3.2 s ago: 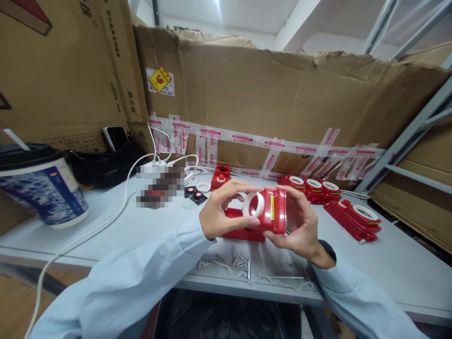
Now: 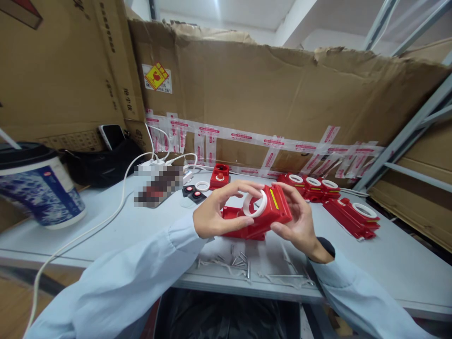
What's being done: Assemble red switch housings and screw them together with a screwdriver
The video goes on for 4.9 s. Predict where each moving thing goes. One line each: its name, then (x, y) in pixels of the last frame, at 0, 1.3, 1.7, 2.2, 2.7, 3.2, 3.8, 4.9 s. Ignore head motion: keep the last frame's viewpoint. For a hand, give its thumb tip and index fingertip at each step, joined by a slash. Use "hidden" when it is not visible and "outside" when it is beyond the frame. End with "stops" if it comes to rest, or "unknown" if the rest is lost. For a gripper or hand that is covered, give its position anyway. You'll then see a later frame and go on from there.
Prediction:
red housing cover: (268, 211) (265, 227) (264, 220) (261, 216) (262, 221) (263, 216) stops
left hand: (254, 223)/(261, 199) (256, 233)/(268, 192) (255, 220)/(263, 187) (255, 217)/(259, 192) (252, 221)/(261, 196) (250, 219)/(264, 199) (252, 208)/(255, 187) (251, 216)/(256, 189)
right hand: (269, 225)/(275, 185) (276, 209)/(261, 195) (273, 210)/(263, 190) (267, 216)/(265, 190) (271, 213)/(263, 192) (267, 212)/(266, 189) (262, 217)/(265, 188) (263, 217)/(265, 188)

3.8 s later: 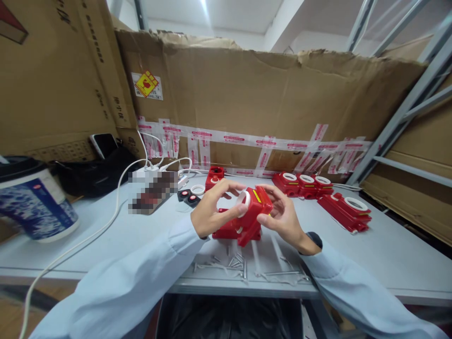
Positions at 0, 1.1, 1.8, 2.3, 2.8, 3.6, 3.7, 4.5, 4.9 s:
red housing cover: (253, 214) (254, 213) (254, 220) (269, 236) (267, 234) (263, 231) (261, 218) (270, 197) (275, 186)
white plastic ring: (243, 202) (243, 203) (244, 209) (251, 222) (251, 217) (249, 212) (253, 199) (266, 181) (274, 173)
black square switch module: (192, 200) (192, 200) (192, 200) (192, 200) (192, 200) (192, 200) (192, 200) (193, 197) (223, 203)
left hand: (245, 209)/(248, 188) (245, 216)/(249, 189) (246, 221)/(250, 196) (250, 235)/(260, 210) (248, 228)/(262, 213) (252, 227)/(255, 197) (235, 200)/(242, 183) (196, 202)/(193, 192) (220, 209)/(226, 195)
right hand: (256, 216)/(258, 188) (256, 217)/(258, 188) (261, 217)/(257, 192) (264, 198)/(251, 214) unknown

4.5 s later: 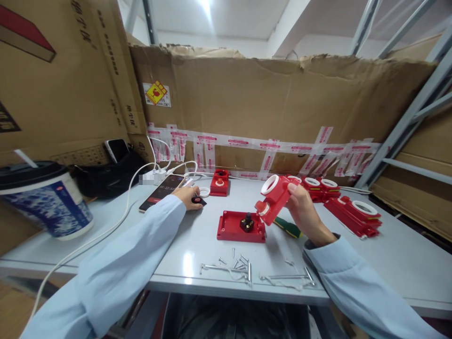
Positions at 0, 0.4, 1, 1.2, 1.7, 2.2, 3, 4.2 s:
red housing cover: (274, 200) (279, 189) stops
white plastic ring: (270, 184) (277, 176) (278, 175) (277, 175) stops
black square switch module: (198, 200) (227, 205) (248, 216) (249, 217) stops
left hand: (201, 204)/(198, 195) (225, 211)/(230, 198) (246, 226)/(253, 210) (246, 226)/(253, 211) (248, 227)/(254, 210) (243, 219)/(254, 213) (250, 217)/(248, 214) (249, 217)/(249, 215)
right hand: (287, 183)/(278, 183) (290, 181)/(289, 173) stops

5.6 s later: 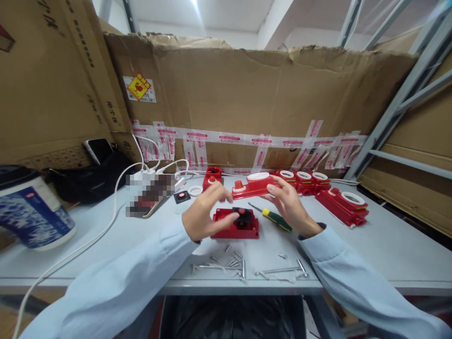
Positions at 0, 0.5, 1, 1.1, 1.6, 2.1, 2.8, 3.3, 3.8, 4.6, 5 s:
red housing cover: (254, 187) (237, 206) (237, 211) (238, 209) (250, 189) (250, 188) (257, 180) (257, 181) (256, 181) (255, 183) (251, 186)
white plastic ring: (258, 176) (246, 197) (245, 204) (246, 202) (262, 184) (263, 183) (270, 176) (269, 177) (268, 178) (267, 179) (263, 182)
left hand: (236, 217)/(233, 206) (236, 221)/(239, 188) (236, 228)/(241, 197) (237, 226)/(241, 194) (193, 203)/(192, 196) (187, 213)/(185, 204) (243, 216)/(248, 205) (244, 219)/(246, 207) (243, 219)/(245, 207) (243, 219)/(246, 207) (233, 217)/(229, 209)
right hand: (267, 186)/(265, 178) (249, 218)/(248, 185) (246, 225)/(241, 200) (246, 223)/(244, 193) (256, 203)/(264, 174) (256, 203)/(265, 175) (262, 195)/(265, 181) (261, 195)/(264, 181) (260, 196)/(263, 182) (260, 197)/(263, 182) (257, 200)/(258, 184)

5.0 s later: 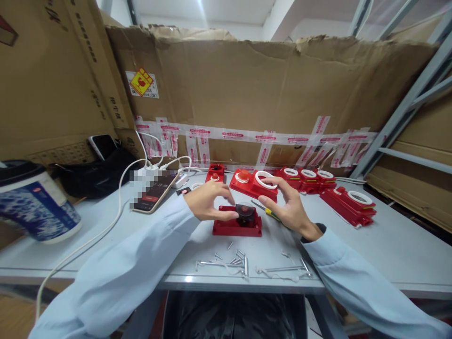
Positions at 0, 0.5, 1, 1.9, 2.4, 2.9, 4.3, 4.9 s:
red housing cover: (254, 184) (238, 207) (238, 212) stops
white plastic ring: (266, 180) (247, 199) (247, 205) stops
left hand: (236, 215)/(232, 207) (243, 222)/(247, 192) (241, 227)/(246, 198) (240, 229)/(245, 201) (242, 232)/(243, 203) (241, 231)/(243, 206) (244, 229)/(243, 202) (248, 231)/(243, 207)
right hand: (260, 198)/(261, 182) (247, 220)/(244, 202) (249, 224)/(245, 211) (250, 225)/(244, 211) (252, 227)/(246, 215) (247, 225)/(244, 214) (250, 226)/(242, 202) (249, 226)/(243, 202)

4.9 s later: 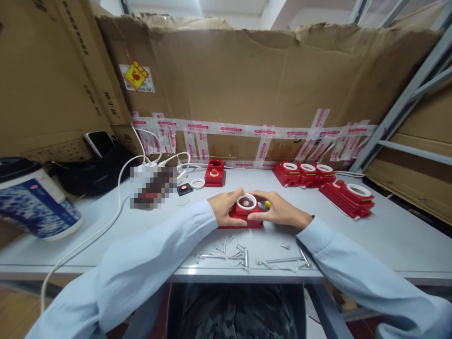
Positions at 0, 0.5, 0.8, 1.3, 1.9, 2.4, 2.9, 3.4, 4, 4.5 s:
red housing cover: (241, 209) (236, 210) (230, 209) stops
white plastic ring: (246, 202) (241, 201) (233, 200) stops
green and yellow screwdriver: (268, 204) (276, 210) (283, 189) (287, 177) (261, 208) (256, 209) (275, 190) (274, 180) stops
small silver screw: (230, 240) (230, 240) (230, 240) (230, 240) (230, 240) (228, 240) (243, 216) hidden hidden hidden
left hand: (248, 226)/(243, 202) (241, 225)/(239, 200) (232, 224)/(231, 200) stops
right hand: (249, 220)/(242, 198) (271, 215)/(272, 204) (278, 192)/(280, 190) (291, 181)/(295, 175) (258, 197)/(263, 202) (254, 198)/(259, 203) (277, 177)/(280, 181) (278, 170)/(278, 176) (276, 171)/(276, 177) (271, 169)/(276, 175)

